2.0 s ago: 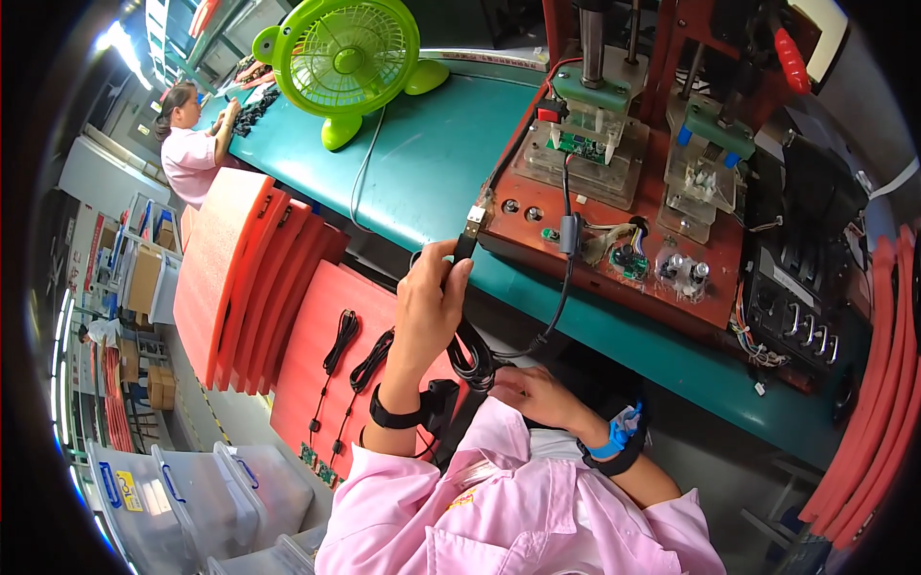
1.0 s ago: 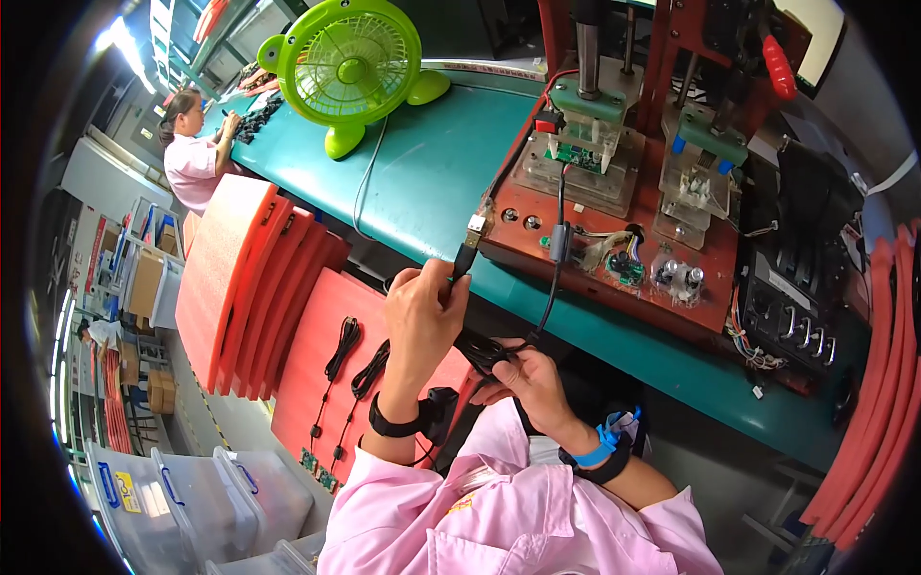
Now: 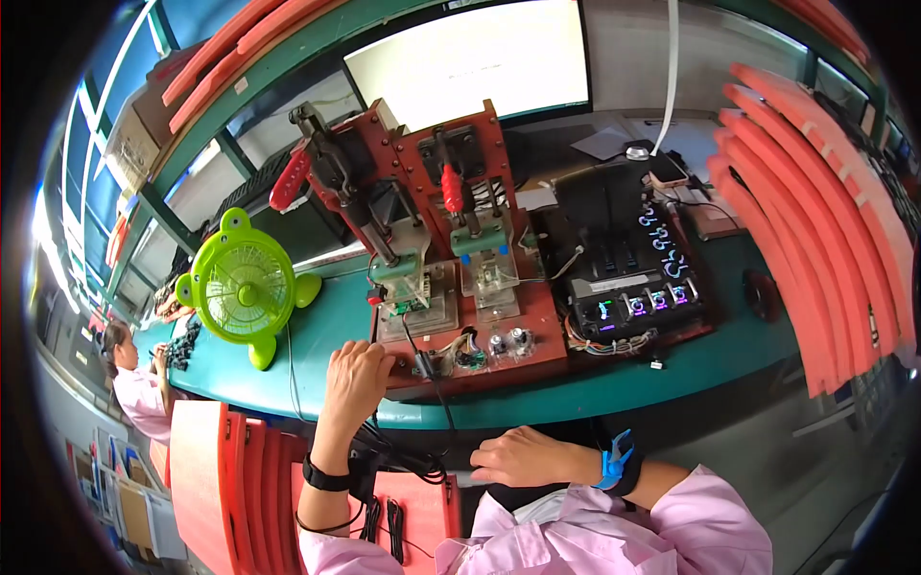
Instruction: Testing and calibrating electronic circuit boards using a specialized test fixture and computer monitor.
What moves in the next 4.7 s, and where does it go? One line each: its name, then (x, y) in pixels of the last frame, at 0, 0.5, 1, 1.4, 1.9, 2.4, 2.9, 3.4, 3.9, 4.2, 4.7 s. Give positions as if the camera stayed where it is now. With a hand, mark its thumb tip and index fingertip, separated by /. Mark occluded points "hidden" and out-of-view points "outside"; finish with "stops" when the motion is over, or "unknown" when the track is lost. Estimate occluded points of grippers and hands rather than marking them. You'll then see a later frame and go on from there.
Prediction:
left hand: (387, 360)/(378, 366) (381, 369)/(377, 363) (372, 364)/(370, 359) (338, 366)/(341, 381) (334, 375)/(341, 386) (375, 391)/(378, 367) (389, 386)/(390, 357) (410, 380)/(414, 342) (404, 393)/(418, 364) (448, 388)/(451, 349) (463, 367)/(453, 356)
right hand: (477, 477)/(488, 464) (490, 478)/(501, 464) (387, 383)/(394, 373) (380, 365)/(386, 359) (391, 365)/(396, 358) (390, 380)/(392, 364) (406, 393)/(402, 364) (440, 439)/(431, 411) (455, 395)/(444, 359) (475, 410)/(460, 381) (541, 405)/(538, 400)

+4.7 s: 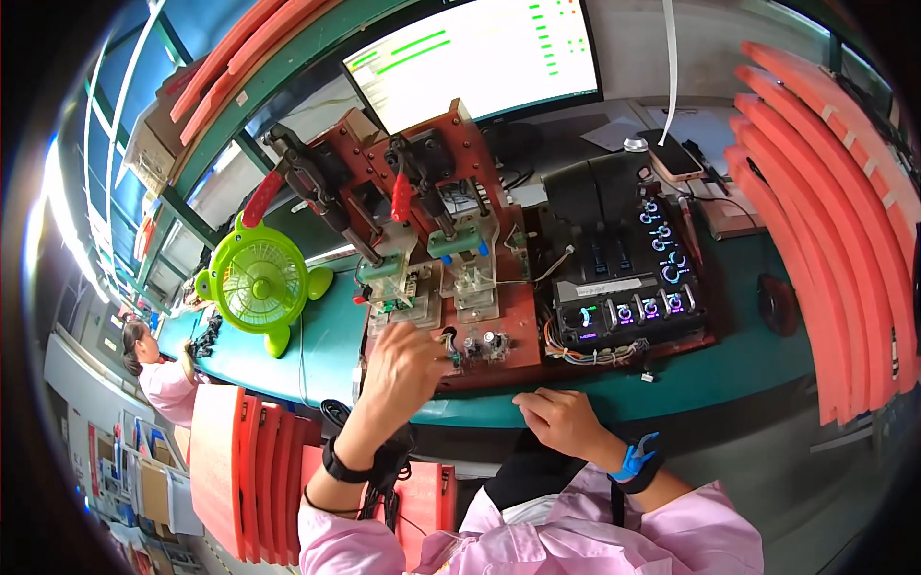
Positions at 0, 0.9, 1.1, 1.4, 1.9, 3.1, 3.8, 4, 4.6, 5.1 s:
left hand: (443, 368)/(433, 357) (437, 378)/(410, 347) (437, 385)/(409, 349) (434, 393)/(406, 349) (452, 393)/(418, 340) (499, 401)/(489, 329) (461, 356)/(461, 337) (467, 355)/(464, 343) (465, 341)/(458, 331) (487, 342)/(477, 335)
right hand: (524, 410)/(521, 405) (474, 416)/(456, 381) (471, 410)/(450, 372) (469, 410)/(452, 370) (476, 415)/(459, 378) (511, 427)/(504, 420) (509, 428)/(506, 420) (511, 425)/(506, 418) (508, 431)/(505, 421) (507, 432)/(505, 421)

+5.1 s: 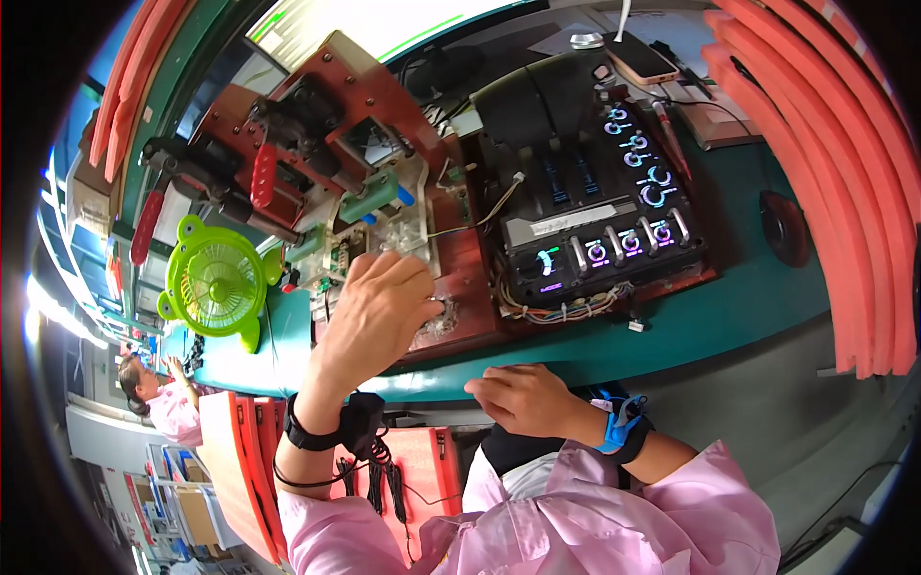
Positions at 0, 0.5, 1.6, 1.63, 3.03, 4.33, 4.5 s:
left hand: (434, 309)/(421, 302) (474, 396)/(472, 390) (534, 372)/(509, 383) (535, 373)/(510, 383) (531, 370)/(504, 382) stops
right hand: (483, 402)/(478, 390) (495, 398)/(488, 390) (572, 265)/(576, 261) (566, 265)/(568, 261) (630, 262)/(620, 252) (662, 201)/(674, 190) (662, 194)/(680, 189)

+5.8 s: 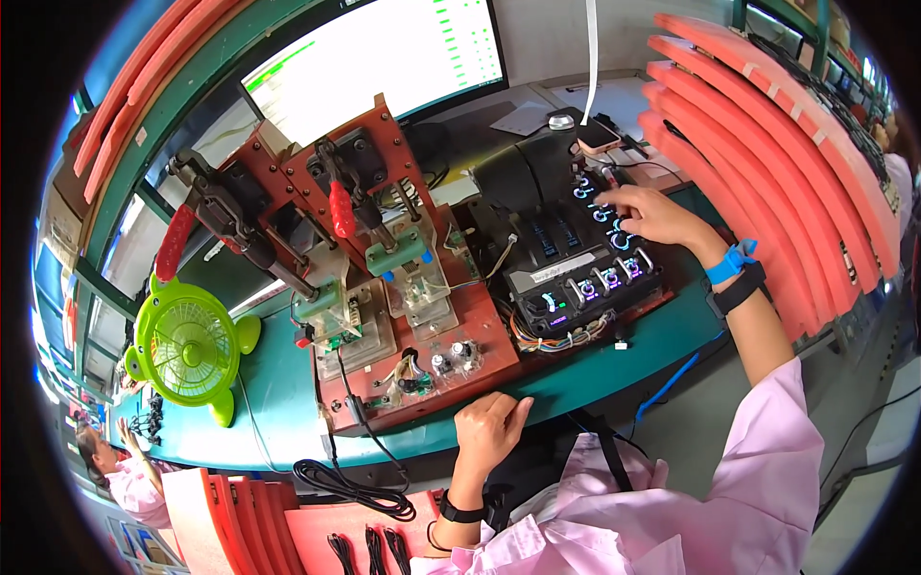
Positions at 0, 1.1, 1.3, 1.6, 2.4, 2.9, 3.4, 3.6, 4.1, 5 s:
black throttle lever: (502, 178) (502, 178) (502, 178) (499, 164) (475, 178) (502, 207) (487, 176) (487, 176) (499, 175) (472, 187)
black throttle lever: (545, 160) (545, 160) (545, 160) (548, 137) (548, 150) (551, 178) (556, 145) (552, 194) (557, 148) (539, 156)
right hand: (621, 224)/(612, 213) (581, 170)/(582, 164) (617, 145)/(623, 137) (474, 144)/(489, 133) (444, 167)/(480, 159) (507, 239)/(509, 202) (527, 179)/(514, 129) (552, 230)/(546, 157) (467, 186)/(485, 159) (438, 169)/(461, 163)

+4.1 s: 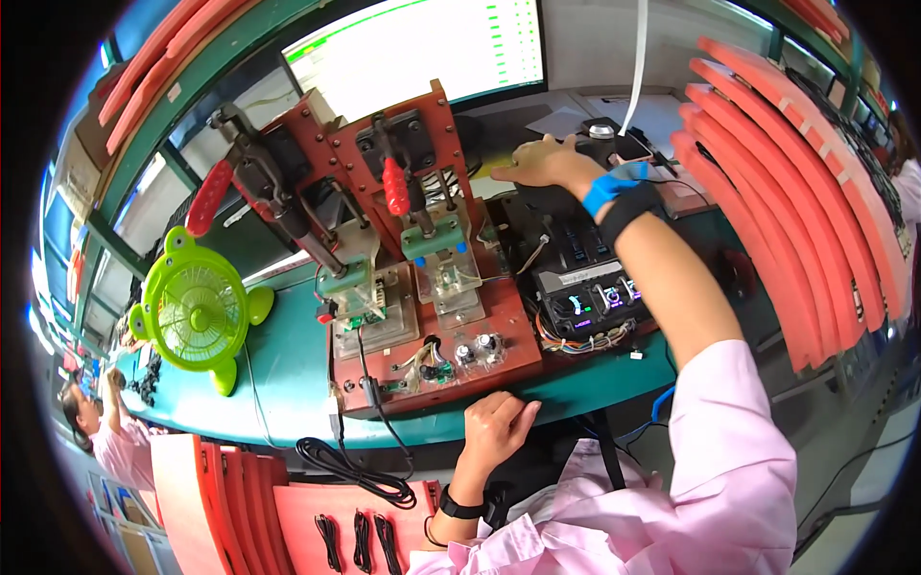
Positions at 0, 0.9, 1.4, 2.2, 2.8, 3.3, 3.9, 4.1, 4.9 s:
red-handled toggle clamp lever: (209, 197) (200, 194) (206, 187) (203, 189) (161, 165) (205, 186) (195, 176) (214, 177) (213, 183)
black throttle lever: (532, 175) (505, 184) (515, 174) (515, 172) (536, 180) stops
left hand: (535, 406)/(518, 419) (176, 161)/(203, 221) (183, 142)/(205, 218) (182, 144)/(206, 214) (132, 122)/(151, 163) (151, 184)/(185, 221) (140, 174)/(171, 216) (157, 173)/(193, 218) (181, 148)/(207, 214)
right hand: (499, 183)/(518, 158) (472, 162)/(494, 160) (482, 165)/(500, 162) (482, 158)/(500, 158) (682, 197)/(690, 199) (717, 261)/(724, 242) (722, 268)/(726, 250) stops

